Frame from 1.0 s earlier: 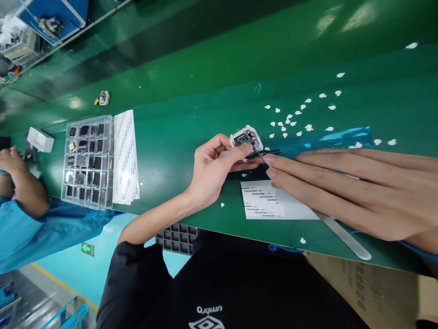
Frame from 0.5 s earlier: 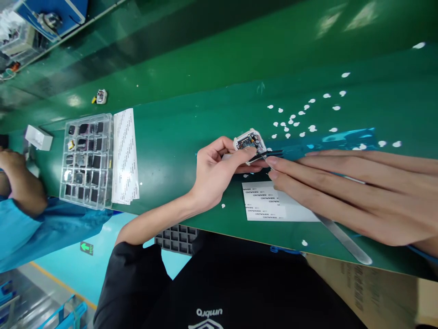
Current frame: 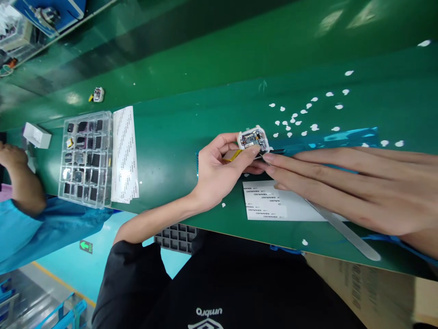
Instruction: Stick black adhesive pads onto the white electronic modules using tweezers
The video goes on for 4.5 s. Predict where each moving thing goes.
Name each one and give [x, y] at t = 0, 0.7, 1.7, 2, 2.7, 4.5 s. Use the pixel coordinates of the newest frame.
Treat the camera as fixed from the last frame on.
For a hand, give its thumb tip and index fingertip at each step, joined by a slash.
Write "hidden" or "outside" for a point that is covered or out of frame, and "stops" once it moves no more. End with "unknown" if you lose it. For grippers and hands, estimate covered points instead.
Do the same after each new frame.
white electronic module with yellow battery: [254, 142] [259, 144] [265, 148] [264, 147] [240, 119] [148, 92]
metal tweezers: [316, 207] [344, 180] [349, 163] [351, 159] [372, 185] [348, 196]
blue film strip with black adhesive pads: [293, 149] [293, 149] [293, 149] [293, 149] [293, 149] [287, 190]
left hand: [260, 144]/[248, 143] [271, 146]/[254, 140] [278, 154]/[261, 143] [274, 154]/[262, 140] [253, 126]/[237, 119] [262, 218]/[261, 197]
right hand: [294, 178]/[268, 175] [335, 184]/[292, 161] unknown

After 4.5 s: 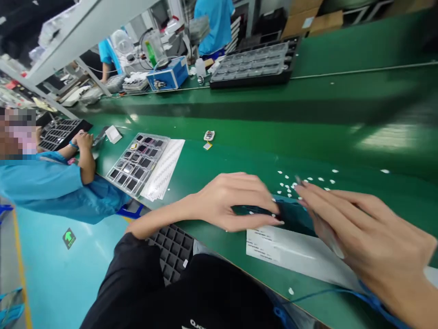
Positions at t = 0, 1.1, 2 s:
metal tweezers: [320, 222] [374, 218] [352, 219]
blue film strip with black adhesive pads: [286, 214] [310, 145] [282, 111]
left hand: [265, 226]/[268, 217] [276, 158]/[274, 152] [252, 122]/[255, 118]
right hand: [308, 196]/[306, 183] [339, 187]/[357, 167] [338, 194]/[335, 187]

